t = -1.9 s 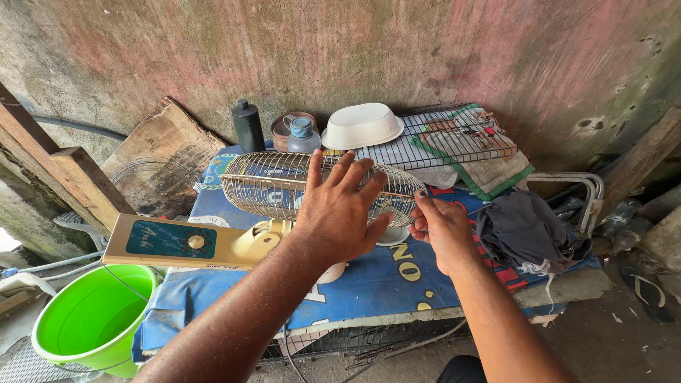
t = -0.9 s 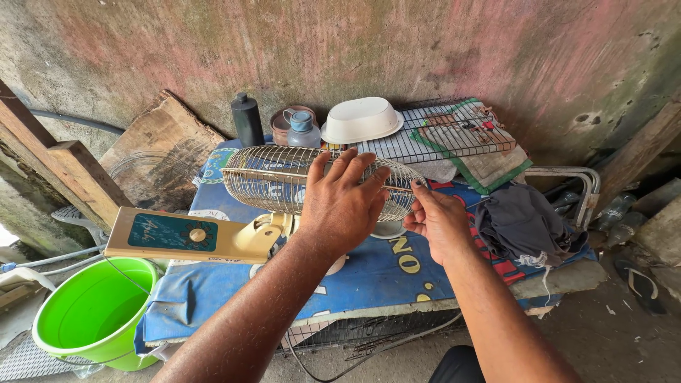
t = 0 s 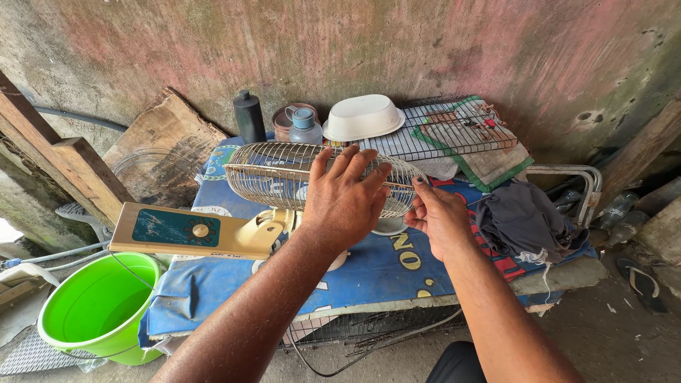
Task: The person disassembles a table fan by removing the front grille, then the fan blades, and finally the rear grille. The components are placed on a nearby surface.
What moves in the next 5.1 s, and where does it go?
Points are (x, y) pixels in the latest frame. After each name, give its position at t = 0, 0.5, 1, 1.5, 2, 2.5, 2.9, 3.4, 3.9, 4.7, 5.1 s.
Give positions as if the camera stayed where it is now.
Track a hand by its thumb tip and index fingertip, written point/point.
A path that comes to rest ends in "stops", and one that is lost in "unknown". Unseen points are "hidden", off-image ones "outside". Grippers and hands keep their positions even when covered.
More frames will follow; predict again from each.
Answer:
left hand: (383, 192)/(386, 166) (384, 192)/(385, 165) (384, 193)/(385, 165) (384, 191)/(385, 165) (384, 193)/(385, 166) (383, 193)/(385, 166) (384, 194)/(386, 166) (384, 194)/(385, 167) (385, 196)/(386, 167) (382, 200)/(382, 169) (310, 217)/(283, 173)
right hand: (419, 180)/(418, 201) (418, 180)/(419, 201) (418, 180)/(419, 201) (419, 181)/(419, 202) (419, 180)/(419, 202) (419, 180)/(419, 202) (420, 179)/(421, 202) (414, 180)/(422, 205) (399, 191)/(423, 209) (418, 193)/(426, 195) (407, 191)/(424, 176)

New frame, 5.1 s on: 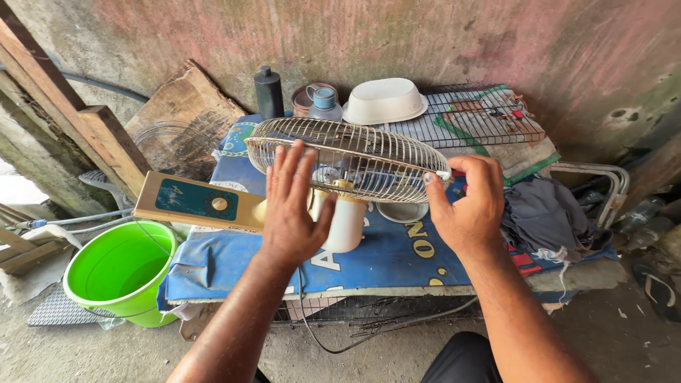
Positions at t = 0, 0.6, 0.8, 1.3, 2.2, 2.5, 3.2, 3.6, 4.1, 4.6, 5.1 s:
beige table fan with wire grille: (328, 177) (308, 177) (309, 175) (307, 178) (331, 189) (327, 183) (328, 187) (325, 189) (328, 188) (332, 189) (333, 185)
left hand: (332, 196)/(310, 149) (247, 178)/(243, 168) (233, 184)/(231, 178) (226, 151)/(247, 165) (243, 162)/(262, 152) (272, 168)/(255, 136) (309, 194)/(262, 153) (281, 175)/(258, 144) (262, 161)/(259, 141) (261, 157)/(261, 137) (262, 154)/(271, 136)
right hand: (432, 177)/(452, 162) (368, 202)/(387, 129) (368, 200)/(384, 121) (366, 216)/(374, 139) (376, 277)/(396, 234) (377, 264)/(401, 224) (356, 273)/(386, 199) (285, 206)/(286, 139) (281, 207)/(280, 148) (280, 211)/(282, 149) (279, 213)/(285, 150)

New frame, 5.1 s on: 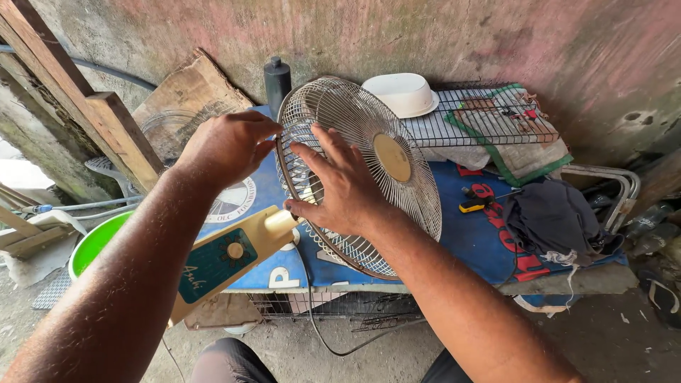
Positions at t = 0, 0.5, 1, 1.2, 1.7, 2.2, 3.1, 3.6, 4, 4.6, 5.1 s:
left hand: (274, 148)/(283, 129) (276, 146)/(281, 123) (276, 147)/(283, 125) (276, 148)/(283, 126) (275, 149)/(283, 126) (276, 156)/(276, 131) (274, 152)/(276, 134) (261, 142)/(264, 93) (264, 143)/(270, 129) (268, 140)/(279, 125) (266, 131)/(285, 124)
right hand: (290, 208)/(297, 144) (288, 218)/(297, 145) (292, 215)/(297, 145) (293, 215)/(298, 145) (295, 215)/(298, 146) (297, 216)/(299, 148) stops

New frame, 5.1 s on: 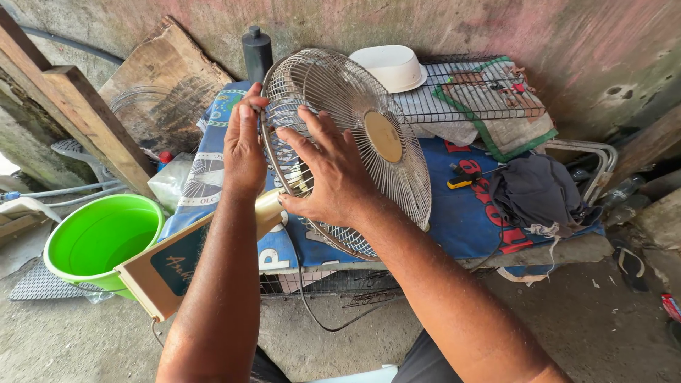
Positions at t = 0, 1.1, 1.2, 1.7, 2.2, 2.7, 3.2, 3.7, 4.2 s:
beige table fan with wire grille: (333, 159) (336, 160) (335, 161) (332, 162) (328, 157) (321, 153) (319, 155) (321, 155) (315, 161)
small round white dish: hidden hidden hidden hidden (409, 212) (409, 212) (402, 215) (402, 213) (446, 197)
left hand: (245, 109)/(266, 101) (276, 142)/(254, 118) (279, 156)/(256, 132) (324, 214)/(263, 174) (288, 192)/(264, 140) (222, 144)/(239, 117) (223, 162)/(240, 148) (265, 199)/(244, 174) (235, 196)/(231, 168)
right hand: (284, 203)/(282, 129) (290, 189)/(305, 114) (325, 166)/(339, 118) (422, 167)/(412, 167) (415, 189)/(420, 184) (405, 239)/(410, 219) (420, 218)/(426, 206) (412, 219)/(411, 212) (462, 207)/(460, 203)

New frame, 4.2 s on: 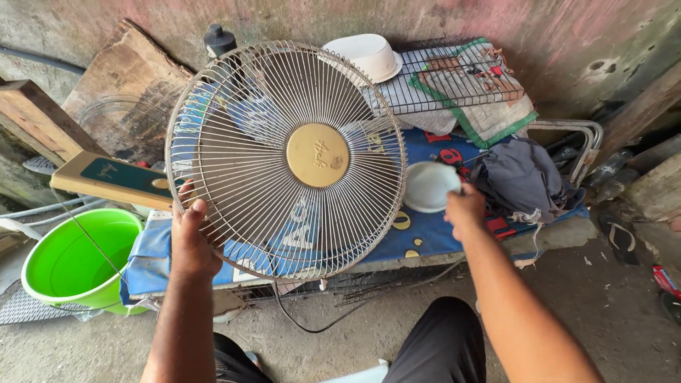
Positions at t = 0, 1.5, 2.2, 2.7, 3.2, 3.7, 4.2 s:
small round white dish: (431, 186) (477, 146) stops
left hand: (200, 204)/(199, 174) (222, 209)/(191, 186) (226, 208)/(172, 172) (264, 125)/(192, 67) (218, 139)/(170, 128) (222, 141)/(196, 145) (221, 143)/(193, 142)
right hand: (449, 195)/(447, 190) (382, 69)/(376, 73) (354, 49)/(343, 55) (356, 50)/(345, 58) (368, 64)/(360, 75) (414, 166)/(388, 172) (404, 164)/(390, 168)

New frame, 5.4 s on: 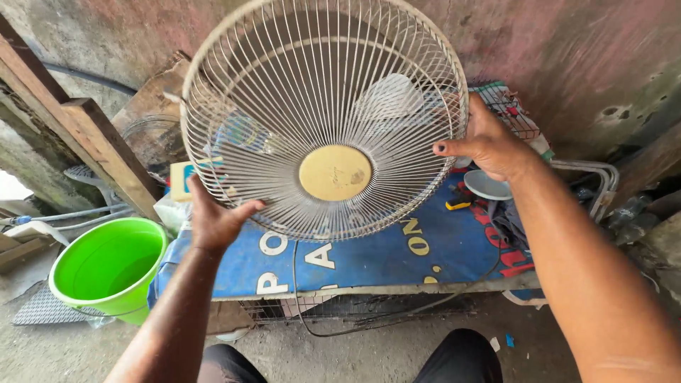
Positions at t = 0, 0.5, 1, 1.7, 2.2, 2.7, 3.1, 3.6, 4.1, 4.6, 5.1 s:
beige table fan with wire grille: (322, 133) (320, 153) (317, 168) (318, 174) (314, 180) (312, 181) (323, 177) stops
left hand: (265, 206)/(212, 167) (265, 237)/(223, 202) (228, 225)/(199, 161) (242, 244)/(205, 187) (241, 249)/(204, 191) (276, 200)/(242, 138) (313, 193)/(244, 123) (311, 184)/(243, 120) (312, 186)/(240, 116) (314, 184)/(245, 116) (316, 191)/(243, 115)
right hand: (439, 150)/(441, 97) (430, 174)/(431, 112) (430, 193)/(438, 125) (433, 200)/(447, 132) (316, 190)/(301, 108) (308, 188)/(316, 107) (366, 123)/(368, 105) (358, 114)/(354, 103) (322, 115)/(312, 97) (306, 113)/(306, 104) (288, 101)/(305, 98)

